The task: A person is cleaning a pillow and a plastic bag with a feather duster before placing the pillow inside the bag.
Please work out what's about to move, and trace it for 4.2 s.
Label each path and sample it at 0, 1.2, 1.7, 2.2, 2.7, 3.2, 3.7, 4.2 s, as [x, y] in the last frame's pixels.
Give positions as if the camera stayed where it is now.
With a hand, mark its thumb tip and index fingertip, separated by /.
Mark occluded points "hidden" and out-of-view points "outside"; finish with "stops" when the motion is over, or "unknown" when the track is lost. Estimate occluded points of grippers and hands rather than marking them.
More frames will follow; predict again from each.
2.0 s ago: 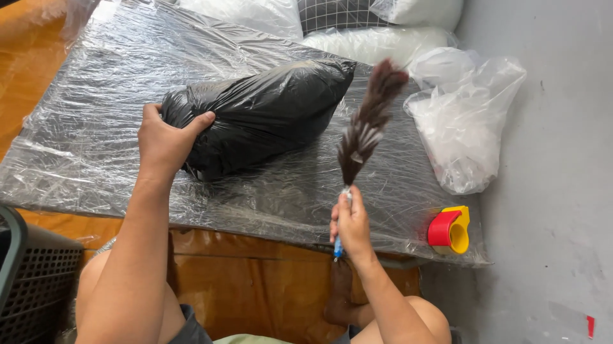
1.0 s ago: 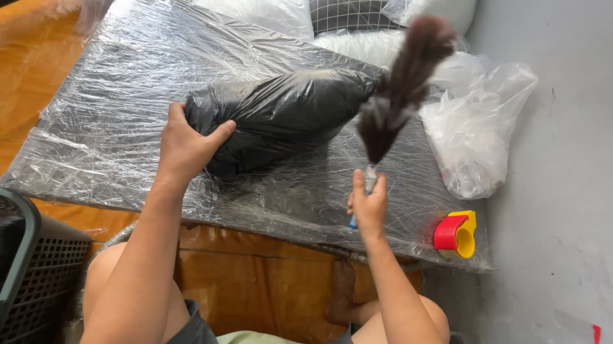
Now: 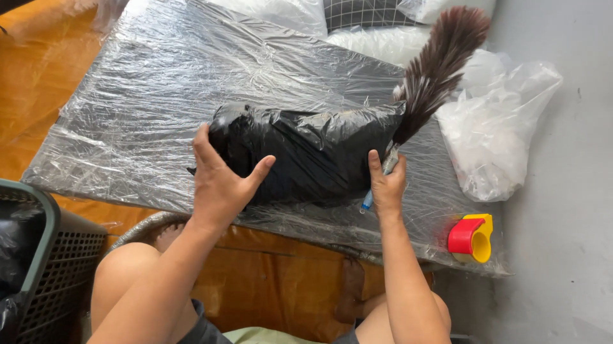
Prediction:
brown feather duster with blue handle: [421, 103] [345, 148] [405, 156] [376, 169] [345, 144] [408, 147] [405, 157] [406, 157]
black plastic-wrapped package: [302, 155] [293, 131] [296, 127] [291, 126] [290, 127] [296, 126] [330, 123] [231, 132]
left hand: [273, 160]/[203, 123] [262, 121]/[226, 118] [283, 135]/[227, 109] [276, 135]/[226, 119] [272, 134]/[217, 112] [270, 133]/[223, 114] [283, 152]/[243, 123] [173, 135]/[120, 110]
right hand: [372, 145]/[384, 155] [343, 207]/[356, 180] [388, 194]/[397, 181] [384, 194]/[378, 189] [350, 206]/[357, 184] [397, 184]/[408, 177] [380, 172]/[380, 154] [339, 190]/[349, 171]

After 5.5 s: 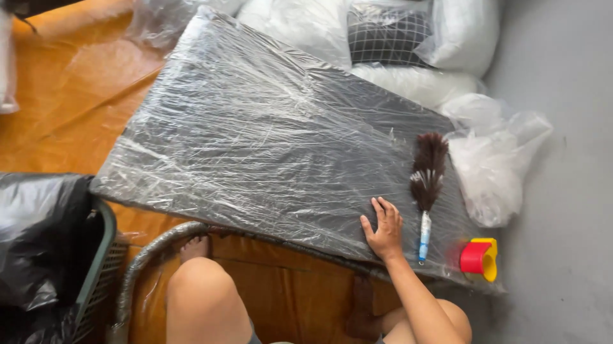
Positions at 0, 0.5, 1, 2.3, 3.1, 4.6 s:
white pillow in clear plastic bag: [299, 27] [299, 27] [299, 27] [299, 27] [312, 51] [386, 173]
right hand: [362, 219]/[372, 201] [361, 221]/[372, 204] [361, 222]/[372, 204] [366, 103]/[368, 103] [332, 57]/[346, 68] [396, 242]/[394, 226]

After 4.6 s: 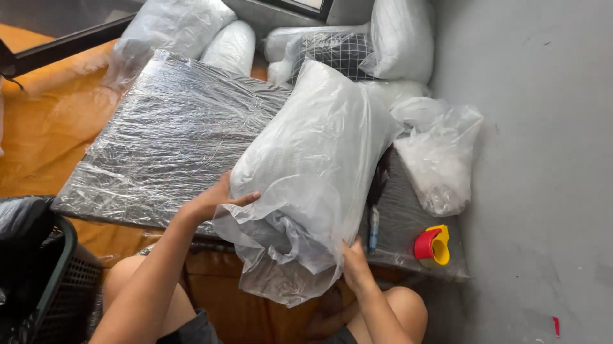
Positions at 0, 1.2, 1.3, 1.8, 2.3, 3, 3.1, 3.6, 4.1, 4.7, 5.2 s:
brown feather duster with blue handle: [379, 182] [379, 182] [379, 182] [379, 182] [392, 197] [422, 164] [393, 163] [370, 173] [423, 175] [329, 180] [235, 230]
white pillow in clear plastic bag: [311, 162] [328, 178] [328, 175] [314, 162] [309, 163] [298, 165] [299, 165] [303, 160] [299, 163] [305, 162] [310, 165]
left hand: [259, 192]/[248, 169] [255, 260]/[243, 263] [267, 240]/[238, 252] [259, 219]/[255, 182] [224, 200]/[228, 166] [283, 239]/[255, 198] [284, 239]/[258, 197] [279, 237]/[254, 199] [278, 234]/[255, 196] [272, 216]/[248, 195] [161, 145]/[182, 158]
right hand: [334, 231]/[341, 220] [354, 239]/[392, 217] [342, 243]/[377, 222] [319, 229]/[322, 214] [381, 231]/[396, 221] [404, 210]/[414, 200] [377, 216]/[386, 201] [359, 235]/[370, 215] [403, 219]/[412, 212] [328, 247]/[329, 236] [278, 279]/[274, 275]

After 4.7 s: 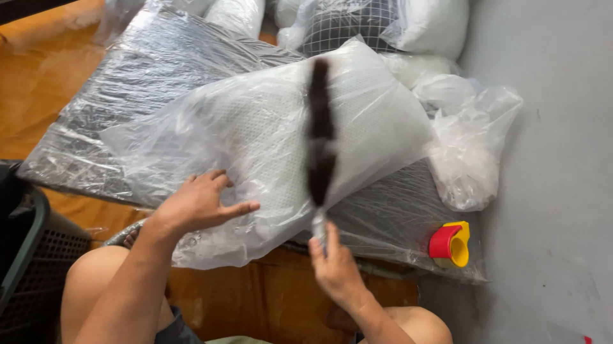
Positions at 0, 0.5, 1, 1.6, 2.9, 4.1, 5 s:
brown feather duster with blue handle: [321, 162] [207, 223] [268, 173] [345, 134] [311, 169] [415, 125] [350, 153]
white pillow in clear plastic bag: [292, 141] [297, 145] [298, 146] [291, 142] [275, 135] [271, 143] [234, 169]
left hand: [254, 205]/[227, 180] [102, 118]/[137, 136] [127, 121]/[147, 134] [288, 245]/[259, 196] [223, 163]/[195, 136] [241, 159]/[210, 144] [175, 153]/[161, 140]
right hand: [319, 239]/[320, 227] [262, 277]/[258, 272] [270, 260]/[271, 259] [343, 221]/[350, 203] [331, 248]/[334, 243] [408, 192]/[402, 201] [350, 231]/[348, 237]

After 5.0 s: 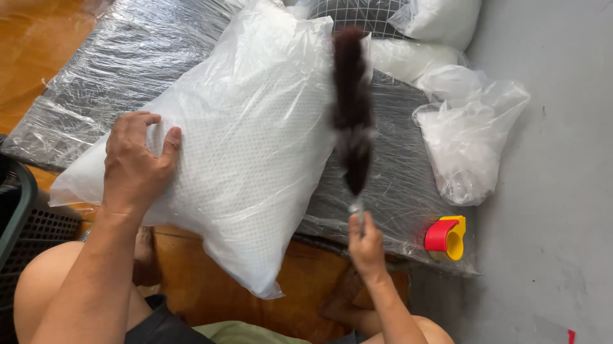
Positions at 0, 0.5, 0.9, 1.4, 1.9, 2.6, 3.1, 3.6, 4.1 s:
brown feather duster with blue handle: [354, 141] [344, 141] [373, 137] [217, 193] [396, 113] [355, 139] [398, 142] [364, 117] [404, 137]
white pillow in clear plastic bag: [235, 153] [235, 151] [240, 149] [240, 128] [228, 141] [201, 106] [206, 103] [198, 101] [256, 125]
left hand: [173, 133]/[157, 118] [175, 129]/[158, 119] [174, 128]/[159, 120] [142, 128]/[123, 104] [281, 259]/[281, 245] [187, 169]/[155, 172] [229, 183]/[200, 204] [247, 166]/[218, 167] [214, 137]/[178, 130]
right hand: [350, 221]/[347, 226] [345, 213]/[341, 215] [362, 195]/[357, 214] [273, 257]/[286, 257] [382, 174]/[373, 184] [364, 196]/[361, 205] [382, 190]/[374, 202] [338, 185]/[344, 196] [356, 215]/[361, 209]

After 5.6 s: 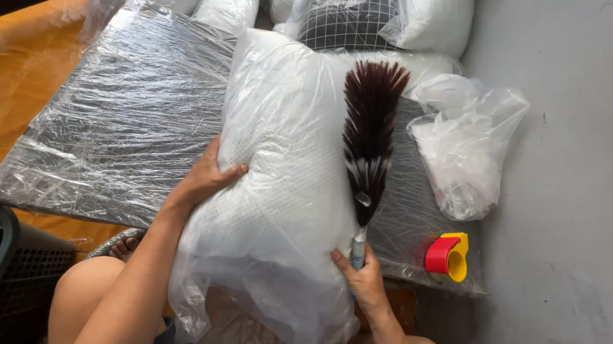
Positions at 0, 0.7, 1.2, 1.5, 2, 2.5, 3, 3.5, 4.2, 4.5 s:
brown feather duster with blue handle: [367, 172] [362, 129] [339, 149] [297, 172] [229, 247] [272, 189] [329, 170] [376, 150] [272, 211] [394, 163]
white pillow in clear plastic bag: [283, 172] [282, 144] [278, 151] [277, 153] [281, 141] [288, 138] [274, 145] [253, 167] [255, 151] [276, 151]
left hand: [247, 167]/[230, 132] [282, 234]/[264, 224] [230, 208]/[229, 222] [231, 235]/[224, 258] [235, 255]/[237, 262] [245, 238]/[239, 259] [279, 283]/[259, 310] outside [161, 137]/[166, 156] [196, 147]/[156, 136]
right hand: [334, 250]/[343, 237] [329, 204]/[347, 207] [353, 221]/[365, 223] [316, 254]/[316, 228] [300, 274]/[290, 250] [324, 256]/[322, 230] [352, 249]/[354, 224] [363, 231]/[367, 227] [333, 252]/[331, 250] [394, 210]/[396, 216]

